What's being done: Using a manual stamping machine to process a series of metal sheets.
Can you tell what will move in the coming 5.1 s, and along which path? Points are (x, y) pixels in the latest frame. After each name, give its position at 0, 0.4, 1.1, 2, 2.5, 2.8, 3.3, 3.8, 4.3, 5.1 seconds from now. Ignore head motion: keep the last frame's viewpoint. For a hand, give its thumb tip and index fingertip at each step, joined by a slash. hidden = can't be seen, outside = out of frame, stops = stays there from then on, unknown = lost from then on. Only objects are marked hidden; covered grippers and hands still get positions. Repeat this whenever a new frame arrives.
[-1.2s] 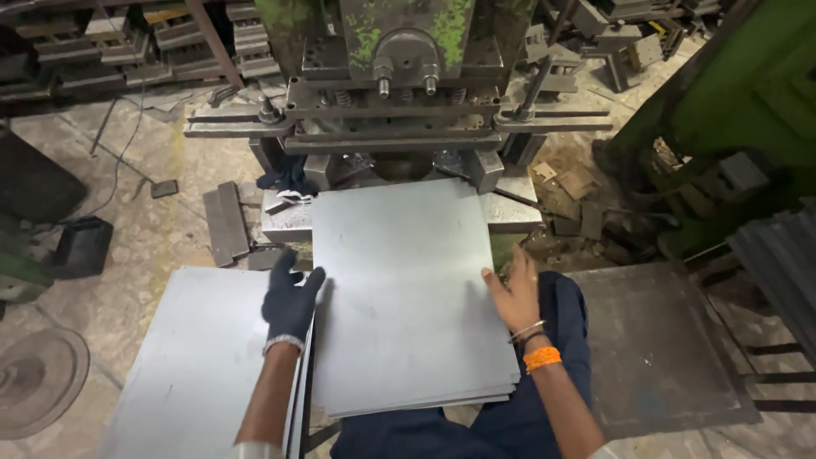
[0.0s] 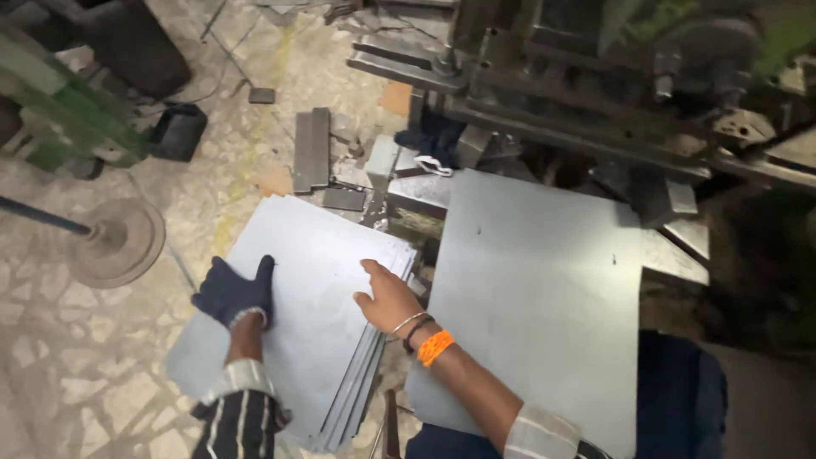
grey metal sheet: (288, 316) (275, 304) (437, 286) (583, 205) (590, 210) (583, 209) (557, 210) (559, 202) (536, 337) (533, 309)
left hand: (271, 258)/(217, 261) (221, 244)/(207, 267) (312, 239)/(313, 217) (530, 164)/(491, 159) (531, 167)/(501, 156) (531, 168)/(508, 160) (524, 171)/(497, 163) (524, 166)/(485, 154) (475, 337)/(461, 285) (506, 255)/(468, 223)
right hand: (358, 298)/(364, 263) (348, 301)/(363, 277) (563, 308)/(572, 283) (686, 205)/(692, 197) (706, 207)/(714, 199) (698, 204)/(701, 199) (678, 205)/(679, 199) (674, 205)/(679, 191) (656, 378)/(662, 341) (631, 336)/(663, 317)

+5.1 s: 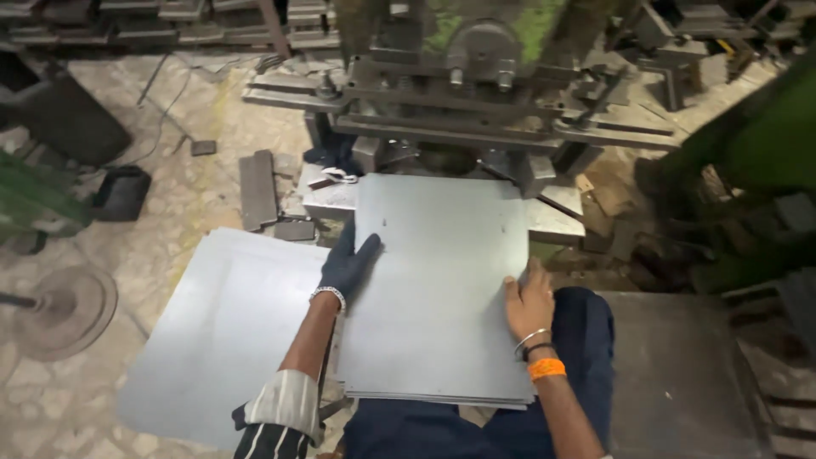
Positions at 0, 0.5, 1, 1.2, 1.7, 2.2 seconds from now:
grey metal sheet: (229, 334) (229, 334) (217, 338) (198, 328) (193, 294) (391, 283)
left hand: (382, 231)/(355, 214) (270, 258)/(268, 256) (187, 270)/(141, 298) (155, 284)/(124, 315) (68, 250)/(76, 276) (308, 288)/(307, 263)
right hand: (509, 281)/(531, 259) (281, 290)/(275, 264) (281, 295)/(276, 286) (275, 308)/(282, 290) (271, 301)/(298, 276) (475, 273)/(483, 241)

